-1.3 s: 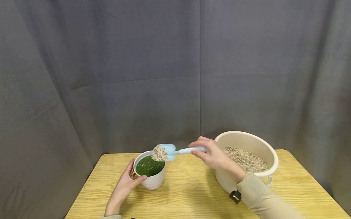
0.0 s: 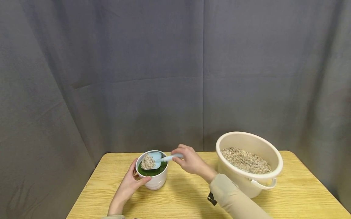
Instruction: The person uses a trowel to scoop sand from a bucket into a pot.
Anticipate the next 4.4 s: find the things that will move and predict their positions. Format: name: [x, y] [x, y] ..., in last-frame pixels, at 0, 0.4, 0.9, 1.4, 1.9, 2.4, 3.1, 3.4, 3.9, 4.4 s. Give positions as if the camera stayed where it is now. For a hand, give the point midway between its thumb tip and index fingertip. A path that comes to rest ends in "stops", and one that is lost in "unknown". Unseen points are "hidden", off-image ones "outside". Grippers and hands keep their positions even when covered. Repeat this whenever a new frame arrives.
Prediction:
right hand: [173, 154] [172, 157] [170, 160] [171, 162] [169, 163] [169, 162] [170, 161] [171, 161] stops

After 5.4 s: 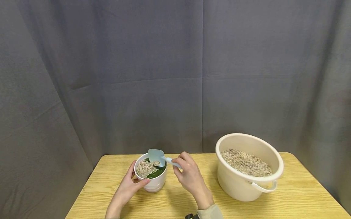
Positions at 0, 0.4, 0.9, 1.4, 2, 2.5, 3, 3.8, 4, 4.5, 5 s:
light blue plastic trowel: [166, 159] [166, 159] [167, 157] [167, 156] [168, 156] [171, 155] [173, 153] [181, 152] [187, 150] [206, 146] hidden
left hand: [146, 165] [146, 165] [145, 165] [146, 165] [146, 165] [146, 165] [146, 165] [145, 164] [146, 163] [154, 157] unknown
right hand: [174, 161] [174, 161] [175, 159] [175, 158] [177, 158] [180, 157] [182, 156] [190, 154] [196, 153] [214, 150] unknown

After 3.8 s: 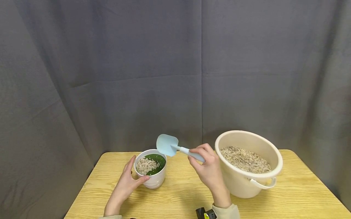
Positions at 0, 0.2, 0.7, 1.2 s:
light blue plastic trowel: [180, 149] [186, 147] [205, 143] hidden
left hand: [145, 162] [146, 161] [153, 155] unknown
right hand: [189, 152] [195, 150] [213, 147] unknown

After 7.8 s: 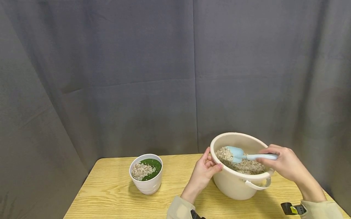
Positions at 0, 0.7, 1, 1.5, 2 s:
left hand: [214, 152] [214, 152] [214, 152] [210, 153] [191, 160]
right hand: [253, 155] [259, 158] [260, 159] [258, 160] [257, 160]

